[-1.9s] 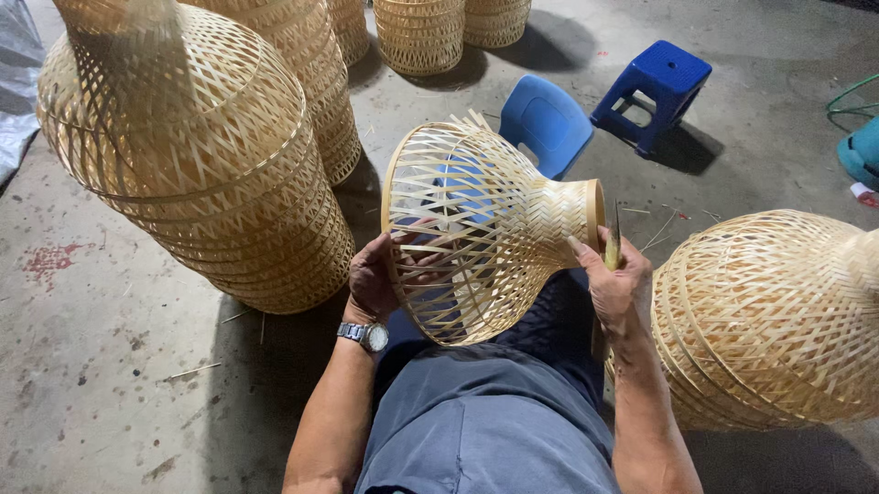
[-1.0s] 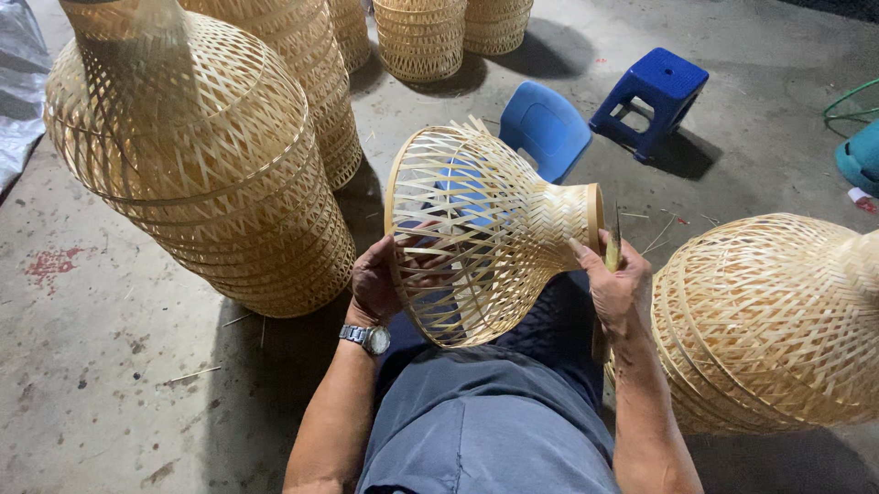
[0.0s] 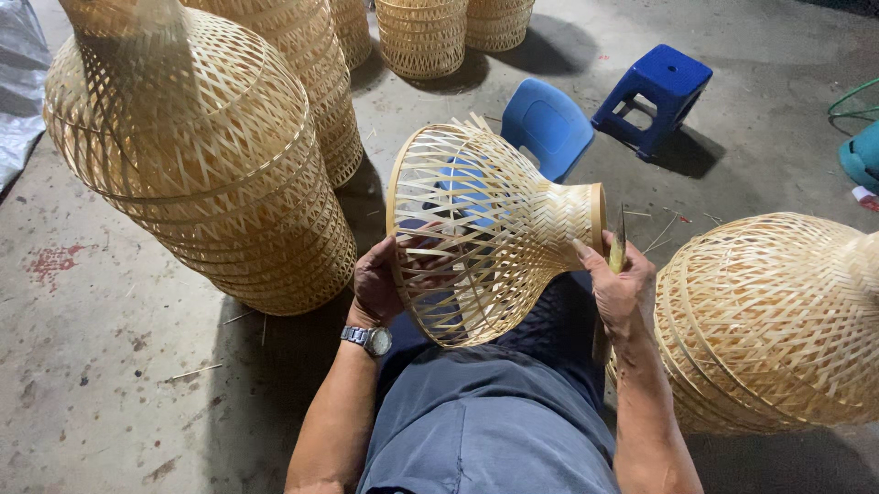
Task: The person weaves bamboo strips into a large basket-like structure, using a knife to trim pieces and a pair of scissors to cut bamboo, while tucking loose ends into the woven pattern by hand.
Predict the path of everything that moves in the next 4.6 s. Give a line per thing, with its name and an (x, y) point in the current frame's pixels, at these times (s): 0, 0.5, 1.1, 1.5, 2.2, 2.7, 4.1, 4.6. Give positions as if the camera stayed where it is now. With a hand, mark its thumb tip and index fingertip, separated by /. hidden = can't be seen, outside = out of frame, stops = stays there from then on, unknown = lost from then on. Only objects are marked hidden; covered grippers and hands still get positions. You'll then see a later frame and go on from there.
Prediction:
unfinished bell-shaped woven bamboo basket: (490, 232) (491, 231) (495, 230) (494, 233) (519, 247) (527, 250) (547, 262) (547, 262)
pointed knife with long wooden handle: (617, 255) (617, 255) (626, 255) (623, 257) (672, 330) (627, 351) (551, 270) (544, 265)
left hand: (388, 232)/(438, 228) (390, 233)/(438, 226) (396, 224)/(422, 217) (406, 224)/(423, 223) (421, 162)/(435, 153) (437, 174)/(450, 159) (469, 207)/(487, 181) (472, 204)/(489, 182)
right hand: (580, 247)/(588, 231) (582, 247)/(587, 230) (592, 247)/(594, 233) (587, 250)/(591, 238) (630, 331)/(624, 341) (583, 340)/(573, 314) (519, 260)/(543, 290) (508, 258)/(540, 284)

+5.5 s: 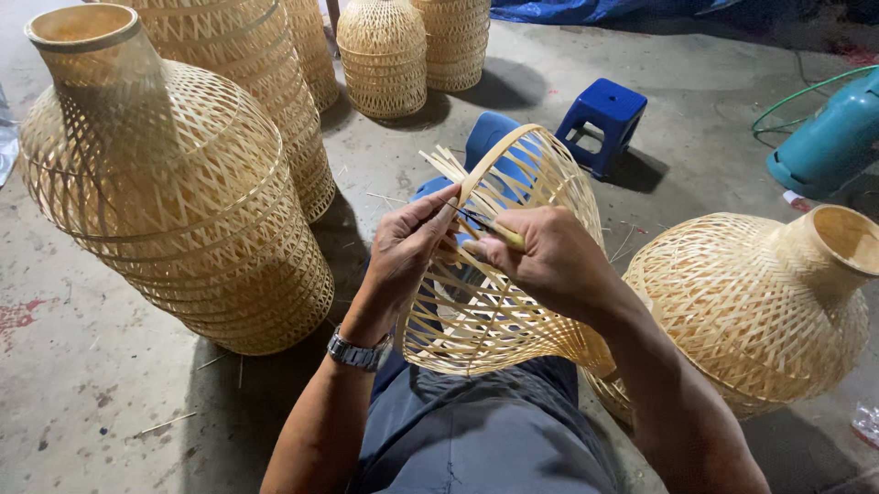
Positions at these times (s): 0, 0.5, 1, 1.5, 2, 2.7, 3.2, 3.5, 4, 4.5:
unfinished bell-shaped woven bamboo basket: (505, 261) (511, 261) (513, 251) (520, 254) (523, 255) (505, 248) (470, 238) (459, 233) stops
pointed knife with long wooden handle: (511, 239) (503, 210) (572, 285) (550, 306) (551, 291) (542, 269) (539, 256) (510, 265) (466, 289) (476, 291)
left hand: (449, 209)/(465, 189) (448, 235)/(466, 200) (447, 219)/(459, 218) (450, 215)/(457, 209) (460, 219)/(453, 194) (419, 224)/(454, 225) (367, 206)/(427, 202) (356, 202)/(408, 194) (350, 209)/(404, 198) (351, 211)/(404, 201)
right hand: (474, 244)/(519, 265) (465, 225)/(470, 229) (541, 283)/(540, 298) (523, 303)/(518, 283) (518, 289)/(530, 302) (514, 286)/(500, 286) (515, 276)/(495, 264) (488, 274)/(471, 229) (471, 303)/(456, 231) (477, 304)/(460, 238)

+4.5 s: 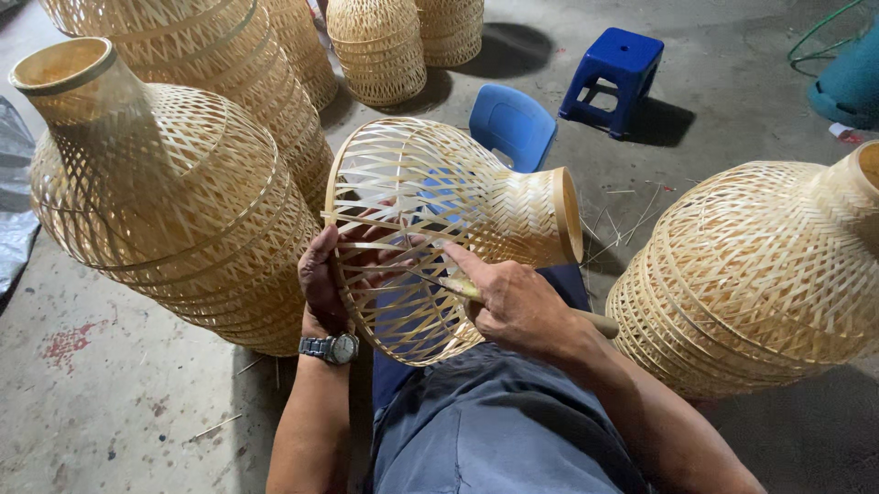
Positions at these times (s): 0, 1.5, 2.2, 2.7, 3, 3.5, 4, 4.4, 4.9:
unfinished bell-shaped woven bamboo basket: (444, 231) (464, 243) (465, 245) (466, 243) (466, 244) (467, 243) (472, 245) stops
pointed knife with long wooden handle: (470, 290) (486, 255) (494, 257) (494, 242) (490, 244) (493, 239) (494, 245) (500, 243) (504, 240)
left hand: (329, 222)/(388, 202) (346, 242)/(403, 228) (352, 241)/(409, 227) (356, 237)/(410, 229) (357, 239)/(409, 228) (360, 241)/(412, 228) (366, 237)/(418, 228) (369, 237)/(421, 226) (370, 240)/(426, 228)
right hand: (472, 303)/(447, 235) (448, 266)/(463, 276) (459, 269)/(471, 279) (457, 270)/(472, 277) (456, 269)/(478, 283) (463, 268)/(473, 272) (460, 272)/(468, 279) (463, 271)/(477, 279) (470, 268)/(480, 273)

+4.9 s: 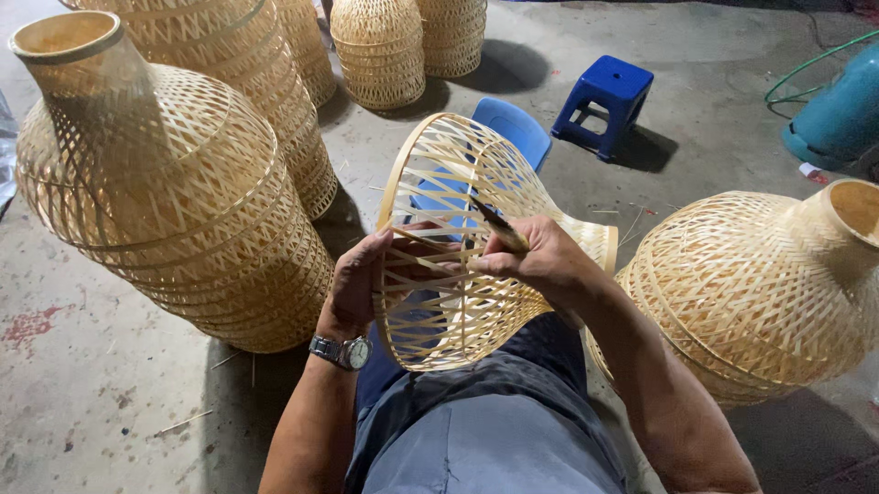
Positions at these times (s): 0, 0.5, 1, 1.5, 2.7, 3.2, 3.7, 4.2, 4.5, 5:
unfinished bell-shaped woven bamboo basket: (485, 243) (483, 241) (481, 240) (479, 239) (472, 240) stops
pointed knife with long wooden handle: (514, 240) (502, 242) (507, 238) (514, 238) (538, 239) (524, 250) (514, 256) (508, 264) (505, 265) (501, 265)
left hand: (384, 230)/(437, 224) (383, 226)/(437, 223) (383, 227)/(433, 216) (381, 229)/(427, 214) (369, 228)/(418, 211) (368, 229)/(420, 214) (364, 227)/(420, 214) (368, 229)/(417, 214) (371, 233)/(418, 213) (364, 239)/(433, 210)
right hand: (479, 265)/(488, 270) (470, 265)/(481, 275) (476, 263)/(493, 272) (486, 259)/(504, 271) (501, 260)/(506, 266) (492, 276)/(489, 272) (485, 278)/(487, 279) (484, 278)/(483, 281) (477, 279)/(480, 283) (474, 275)/(478, 278)

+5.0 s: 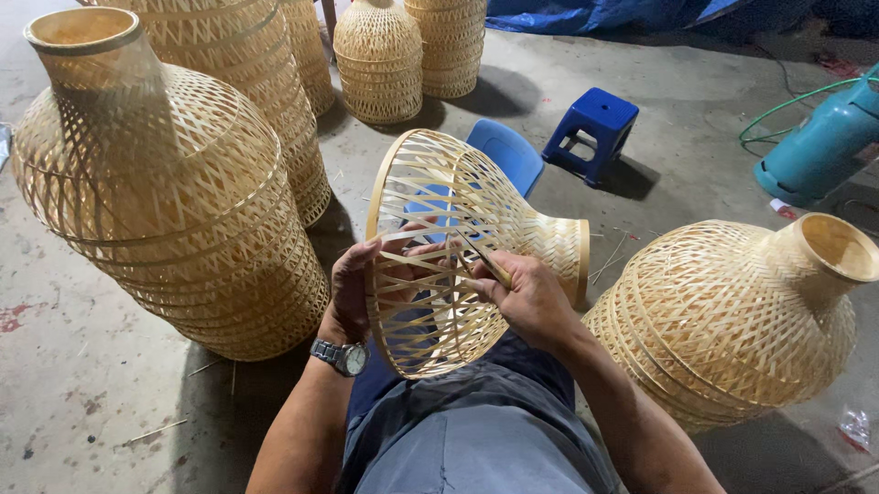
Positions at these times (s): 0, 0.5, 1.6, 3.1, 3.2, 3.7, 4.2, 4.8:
unfinished bell-shaped woven bamboo basket: (470, 252) (468, 252) (475, 251) (491, 255) (491, 255) (495, 251) (501, 262) (501, 263)
pointed knife with long wooden handle: (500, 274) (499, 257) (504, 268) (504, 258) (507, 256) (475, 254) (460, 226) (475, 177)
left hand: (373, 240)/(437, 218) (369, 245)/(441, 221) (385, 243)/(437, 228) (400, 248)/(431, 239) (401, 248)/(432, 240) (403, 250)/(437, 251) (418, 255)/(454, 255) (409, 257)/(445, 256)
right hand: (473, 283)/(477, 285) (476, 270)/(480, 278) (479, 272)/(478, 271) (478, 261)/(484, 262) (483, 261)/(482, 261) (451, 259)/(440, 227) (443, 242)/(445, 233) (458, 189)/(462, 171)

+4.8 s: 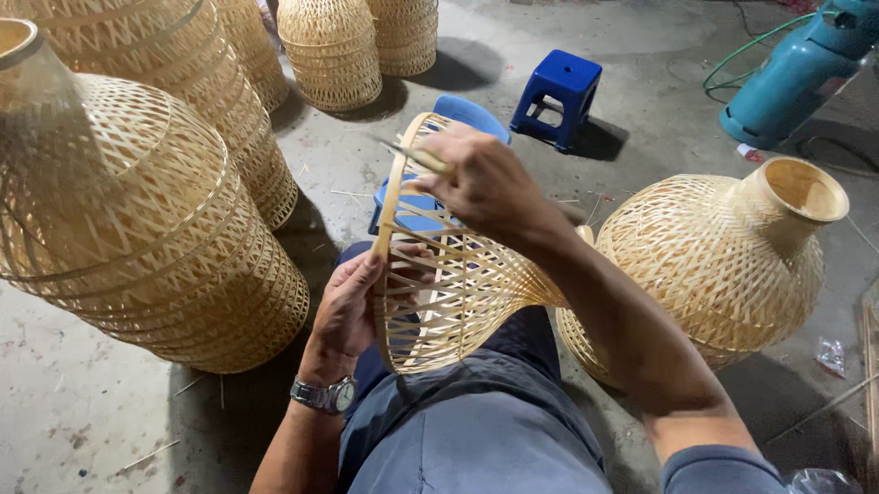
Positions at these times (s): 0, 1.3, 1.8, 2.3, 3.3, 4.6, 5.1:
unfinished bell-shaped woven bamboo basket: (470, 251) (443, 243) (445, 242) (428, 239) (435, 233) (446, 234) (448, 235)
pointed knife with long wooden handle: (433, 163) (458, 271) (460, 271) (539, 241) (558, 214) (594, 242) (598, 246)
left hand: (373, 254)/(412, 250) (323, 276)/(352, 255) (338, 258)/(351, 244) (324, 245)/(337, 244) (304, 237)/(325, 245) (319, 261)/(342, 249) (344, 267)/(354, 253)
right hand: (416, 177)/(418, 158) (430, 286)/(431, 252) (434, 284)/(433, 251) (506, 236)/(516, 217) (521, 212)/(521, 202) (556, 238)/(556, 233) (560, 244)/(559, 238)

